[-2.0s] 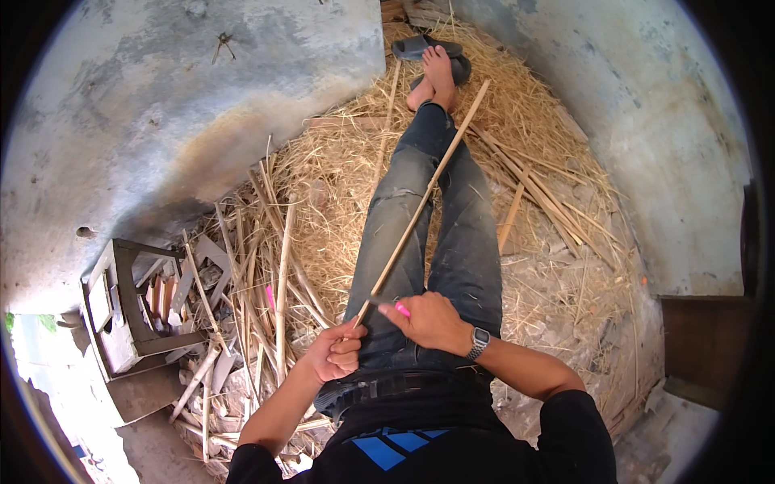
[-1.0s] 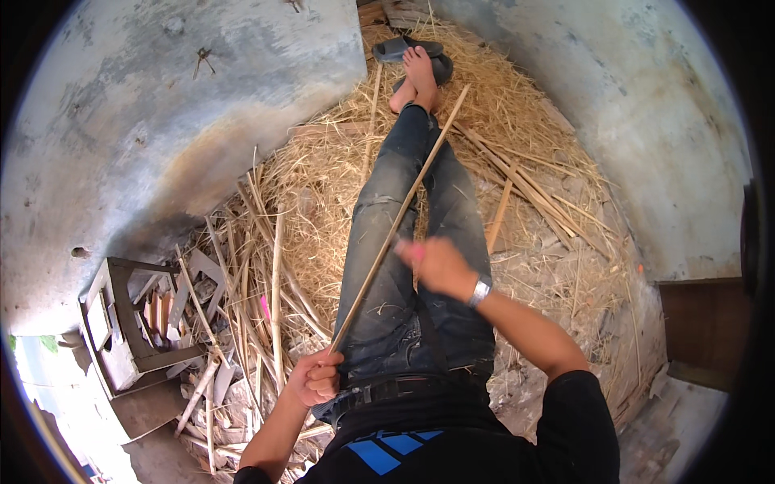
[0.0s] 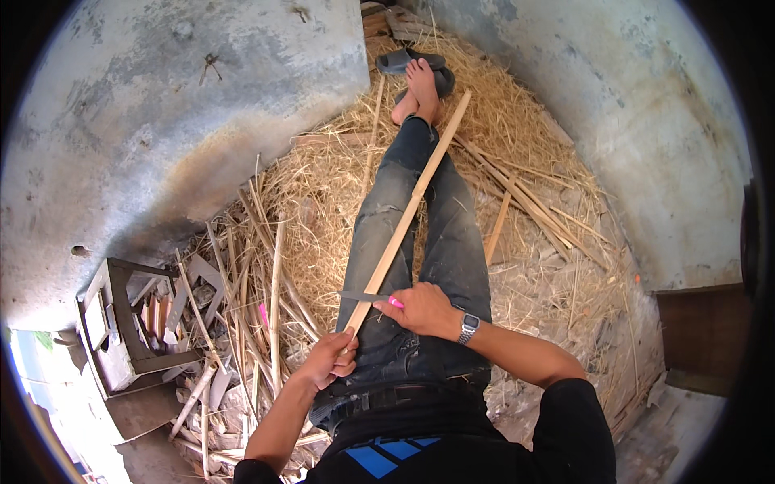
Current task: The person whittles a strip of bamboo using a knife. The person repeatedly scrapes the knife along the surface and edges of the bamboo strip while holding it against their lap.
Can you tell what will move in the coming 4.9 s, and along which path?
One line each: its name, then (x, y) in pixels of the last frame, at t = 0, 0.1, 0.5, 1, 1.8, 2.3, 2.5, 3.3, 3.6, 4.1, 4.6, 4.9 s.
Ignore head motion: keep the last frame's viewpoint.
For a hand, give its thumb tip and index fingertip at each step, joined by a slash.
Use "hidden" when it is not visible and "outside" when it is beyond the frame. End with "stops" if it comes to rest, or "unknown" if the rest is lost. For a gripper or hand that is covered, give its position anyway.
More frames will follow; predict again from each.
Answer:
long bamboo strip: (411, 209) (408, 210) (405, 218) (404, 219) (406, 225) (360, 206) (355, 177) (396, 196) (393, 201) (400, 211) stops
knife with pink handle: (380, 299) (381, 292) (384, 293) (381, 309) (418, 246) (376, 280) (371, 282) (394, 248) (404, 235) (450, 176) (381, 282) (410, 230)
left hand: (350, 325)/(346, 349) (347, 328)/(343, 351) (336, 347)/(330, 366) (332, 349)/(325, 369) (344, 353)/(343, 376) (326, 336)/(329, 357) (326, 332)/(329, 353) (351, 325)/(352, 349) (346, 328)/(345, 352) (333, 345)/(330, 369) stops
right hand: (376, 308)/(404, 315) (381, 290)/(407, 299) (377, 296)/(403, 305) (376, 309)/(408, 317) (406, 254)/(428, 269) (376, 290)/(402, 285) (371, 294)/(395, 288) (385, 265)/(409, 273) (394, 247)/(416, 258) (437, 187)/(450, 208) (381, 285)/(406, 284) (402, 240)/(425, 253)

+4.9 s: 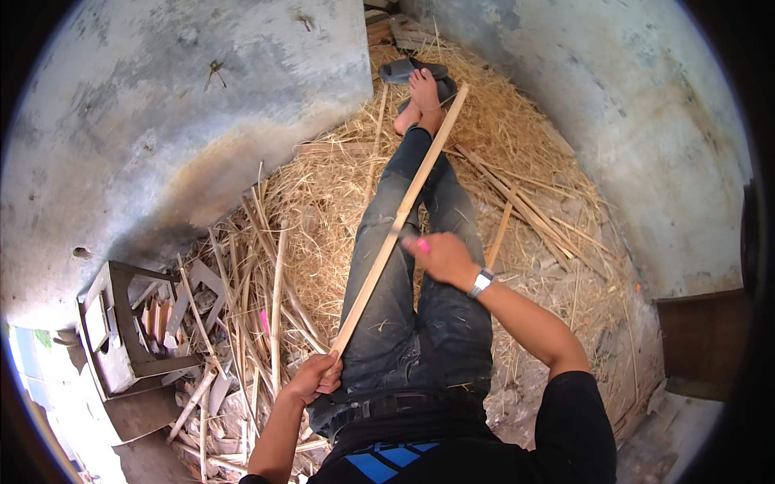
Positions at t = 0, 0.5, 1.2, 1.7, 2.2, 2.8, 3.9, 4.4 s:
long bamboo strip: (402, 217) (399, 216) (400, 215) (402, 216) (402, 219) (401, 217) (399, 214) (393, 163)
knife with pink handle: (413, 241) (407, 245) (356, 334) (421, 203) (415, 229) (369, 287) (363, 321) (424, 275)
left hand: (333, 349)/(331, 371) (326, 351)/(320, 368) (336, 348)/(326, 364) (344, 341)/(344, 365) (342, 341)/(345, 364) (341, 338)/(343, 362) (336, 332)/(331, 352) (399, 313)/(415, 324)
right hand: (405, 250)/(427, 263) (400, 255)/(421, 265) (358, 332)/(386, 331) (410, 217)/(433, 235) (413, 235)/(419, 240) (382, 280)/(396, 286) (373, 307)/(387, 318) (390, 296)/(396, 289)

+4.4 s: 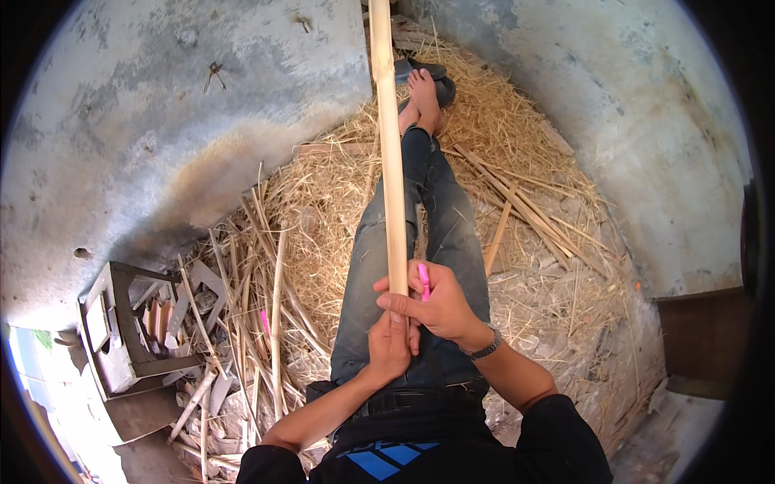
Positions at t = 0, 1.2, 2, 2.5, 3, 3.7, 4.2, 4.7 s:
long bamboo strip: (391, 163) (375, 277) (372, 285) (361, 308) (369, 286) stops
knife with pink handle: (423, 273) (432, 222) (407, 253) (520, 174) (402, 278) (383, 283) (389, 265) (417, 206)
left hand: (398, 312)/(414, 323) (351, 325)/(344, 341) (346, 341)/(341, 357) (318, 368)/(312, 380) (343, 337)/(343, 354) (342, 337)/(334, 347) stops
right hand: (388, 294)/(394, 288) (435, 249)/(442, 243) (408, 259)/(430, 261) (510, 180)/(517, 196) (404, 278)/(423, 284) (387, 286)/(408, 290) (391, 267)/(417, 270) (410, 225)/(431, 226)

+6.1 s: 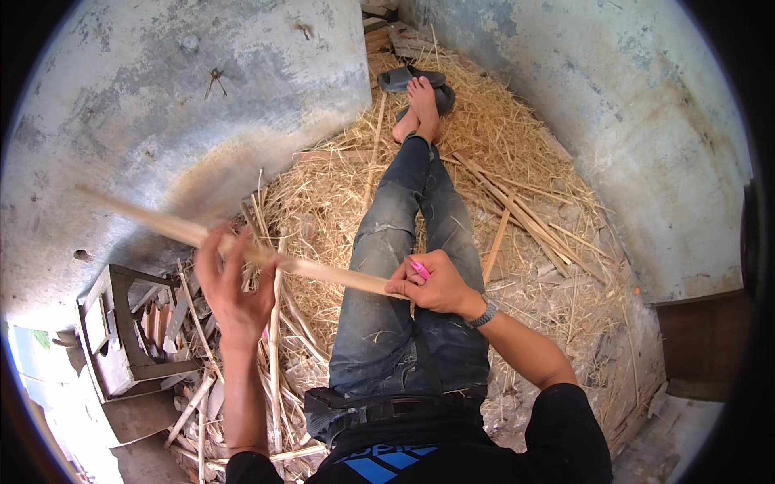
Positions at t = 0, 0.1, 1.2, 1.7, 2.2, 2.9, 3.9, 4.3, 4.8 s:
long bamboo strip: (248, 250) (267, 215) (323, 160) (346, 163) (354, 164) (341, 174) (349, 141) (346, 142) (348, 149)
knife with pink handle: (418, 266) (421, 269) (389, 263) (427, 204) (402, 213) (393, 321) (412, 236) (393, 265) (396, 278)
left hand: (275, 262)/(244, 240) (269, 235)/(215, 217) (318, 90)/(346, 104) (338, 65)/(368, 87) (352, 98)/(372, 116) (337, 105)/(355, 123) (345, 39)/(366, 63) (339, 58)/(358, 80) (340, 63)/(359, 86)
right hand: (391, 287)/(399, 286) (393, 279)/(413, 286) (396, 266)/(402, 266) (432, 208)/(445, 228) (409, 215)/(435, 230) (398, 313)/(423, 313) (417, 238)/(438, 252) (398, 271)/(421, 273) (401, 278)/(425, 282)

